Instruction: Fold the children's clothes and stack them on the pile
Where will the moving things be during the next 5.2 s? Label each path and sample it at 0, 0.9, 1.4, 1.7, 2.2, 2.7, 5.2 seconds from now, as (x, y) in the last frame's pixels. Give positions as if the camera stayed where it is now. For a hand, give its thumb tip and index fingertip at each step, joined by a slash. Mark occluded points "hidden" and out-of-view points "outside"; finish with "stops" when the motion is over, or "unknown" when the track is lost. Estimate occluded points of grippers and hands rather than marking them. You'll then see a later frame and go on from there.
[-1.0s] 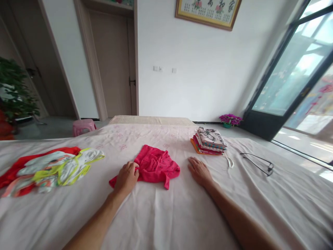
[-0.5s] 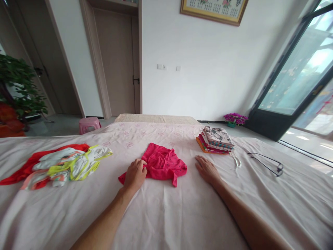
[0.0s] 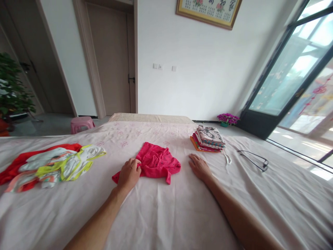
pink cartoon-print child's T-shirt: (156, 162) (156, 162) (156, 162) (156, 163) (155, 163) (156, 152) (160, 168)
left hand: (138, 166)/(140, 164) (139, 164)/(141, 167) (139, 163)/(141, 165) (141, 161)/(141, 167) (147, 154)/(144, 154) (132, 133)/(131, 132) unknown
right hand: (191, 161)/(189, 156) (191, 161)/(189, 156) (190, 163)/(186, 159) (176, 163)/(173, 160) (173, 159)/(170, 158) (183, 141)/(181, 142) (192, 153)/(186, 153)

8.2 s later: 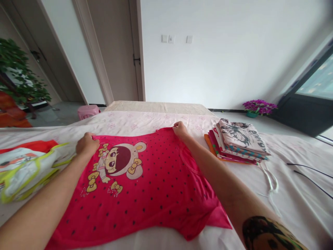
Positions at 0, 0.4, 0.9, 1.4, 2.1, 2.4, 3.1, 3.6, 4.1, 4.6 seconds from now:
pink cartoon-print child's T-shirt: (146, 184) (145, 182) (145, 182) (145, 182) (145, 182) (145, 182) (145, 182) (142, 190) (144, 201) (142, 200)
left hand: (99, 138)/(94, 136) (125, 155)/(123, 146) (119, 171)/(115, 159) (93, 195)/(91, 176) (91, 196)/(92, 178) (91, 194)/(91, 178) (102, 213)/(107, 200) (182, 245)/(184, 248) outside (161, 228)/(162, 237)
right hand: (176, 127)/(175, 125) (161, 155)/(163, 143) (164, 175)/(166, 158) (189, 183)/(187, 166) (205, 176)/(201, 165) (206, 174)/(207, 166) (218, 187)/(215, 183) (231, 241)/(222, 231) outside (209, 230)/(197, 223)

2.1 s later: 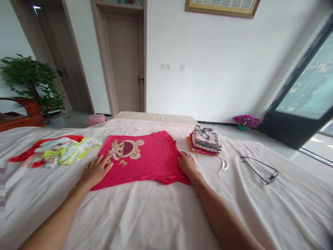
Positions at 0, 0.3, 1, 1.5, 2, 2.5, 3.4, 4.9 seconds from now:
left hand: (110, 164)/(109, 156) (110, 164)/(109, 157) (120, 165)/(122, 162) (159, 183)/(161, 185) (162, 187)/(162, 190) (149, 172)/(150, 179) (146, 172)/(146, 172) unknown
right hand: (179, 157)/(179, 153) (180, 157)/(183, 153) (185, 161)/(184, 161) (186, 183)/(182, 179) (192, 191)/(186, 193) (174, 176)/(169, 174) (176, 182)/(170, 185) unknown

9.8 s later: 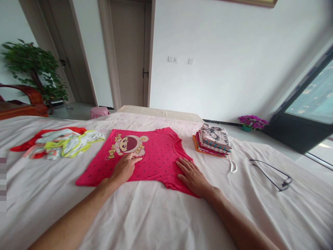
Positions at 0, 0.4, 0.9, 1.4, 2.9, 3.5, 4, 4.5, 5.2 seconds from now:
left hand: (132, 162)/(142, 159) (133, 163)/(144, 159) (132, 163)/(143, 158) (133, 163)/(143, 157) (140, 157)/(139, 159) (139, 155)/(138, 157) (135, 154)/(136, 156) (92, 182)/(97, 177) (102, 146)/(102, 146)

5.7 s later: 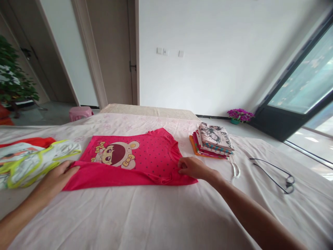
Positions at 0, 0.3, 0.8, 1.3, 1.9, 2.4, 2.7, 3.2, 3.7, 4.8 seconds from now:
pink cartoon-print child's T-shirt: (135, 162) (136, 161) (137, 155) (136, 154) (145, 165) stops
right hand: (182, 173)/(182, 170) (178, 153)/(178, 153) (178, 144)/(176, 142) (187, 158)/(183, 161) (199, 167)/(194, 167) (180, 158)/(180, 157) (183, 155)/(183, 157) (183, 153)/(184, 153) (178, 157)/(174, 153) (185, 166)/(181, 155)

